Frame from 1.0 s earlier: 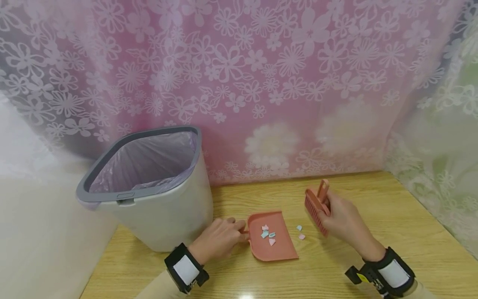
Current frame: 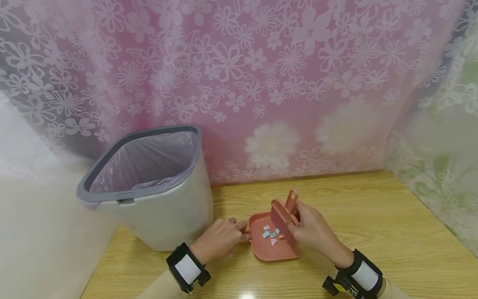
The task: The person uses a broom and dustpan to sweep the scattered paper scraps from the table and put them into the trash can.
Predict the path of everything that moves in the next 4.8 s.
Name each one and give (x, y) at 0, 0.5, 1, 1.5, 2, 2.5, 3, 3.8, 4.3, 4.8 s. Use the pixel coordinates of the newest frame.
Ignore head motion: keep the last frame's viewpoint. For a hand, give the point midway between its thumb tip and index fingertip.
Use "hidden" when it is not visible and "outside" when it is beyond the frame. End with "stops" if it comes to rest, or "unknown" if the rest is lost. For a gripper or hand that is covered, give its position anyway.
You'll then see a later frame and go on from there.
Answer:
pink hand brush: (284, 218) (298, 209) (296, 211) (308, 211) (295, 221) (282, 221) (295, 212) (324, 213) (327, 212) (328, 211)
small pink paper scrap: (282, 237) (288, 238) (294, 239) (299, 240) (294, 242) (279, 244) (279, 244) (281, 248) (277, 239) (282, 236)
left hand: (248, 240) (246, 238) (253, 236) (243, 240) (243, 244) (243, 244) (244, 244) (245, 245) (244, 238) (240, 233)
right hand: (290, 216) (303, 206) (301, 208) (313, 208) (300, 218) (287, 220) (303, 209) (330, 208) stops

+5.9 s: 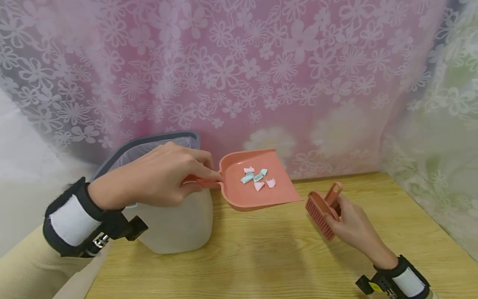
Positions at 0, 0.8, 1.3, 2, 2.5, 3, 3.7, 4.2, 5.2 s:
pink dustpan: (255, 179) (200, 150) (161, 145) (145, 153) (144, 147) (147, 144) (149, 150) (150, 152) (143, 137)
pile of pink and blue paper scraps: (254, 177) (200, 148) (162, 144) (146, 152) (145, 147) (154, 163) (157, 171) (162, 175) hidden
small blue paper scrap: (264, 172) (207, 143) (169, 139) (152, 147) (151, 142) (158, 141) hidden hidden hidden
small pink paper scrap: (271, 183) (214, 148) (175, 140) (158, 148) (157, 148) (171, 161) hidden hidden hidden
left hand: (219, 187) (169, 164) (131, 162) (115, 168) (115, 164) (116, 157) (115, 154) (118, 150) (104, 138)

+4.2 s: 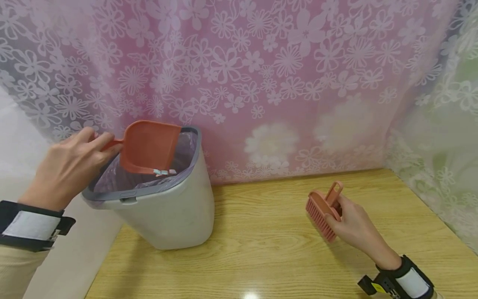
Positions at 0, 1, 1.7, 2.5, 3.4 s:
pink dustpan: (150, 148) (143, 133) (151, 137) (180, 130) (275, 164)
left hand: (117, 147) (103, 134) (116, 147) (146, 145) (232, 169)

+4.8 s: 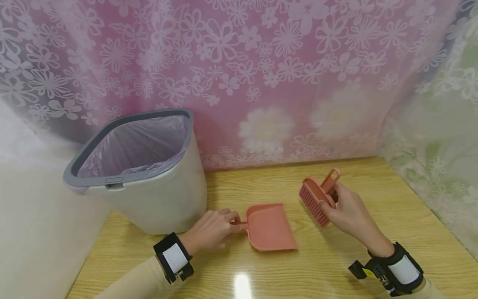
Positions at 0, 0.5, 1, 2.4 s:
pink hand brush: (317, 199) (322, 193) (291, 206) (266, 231)
right hand: (324, 196) (329, 190) (298, 210) (282, 241)

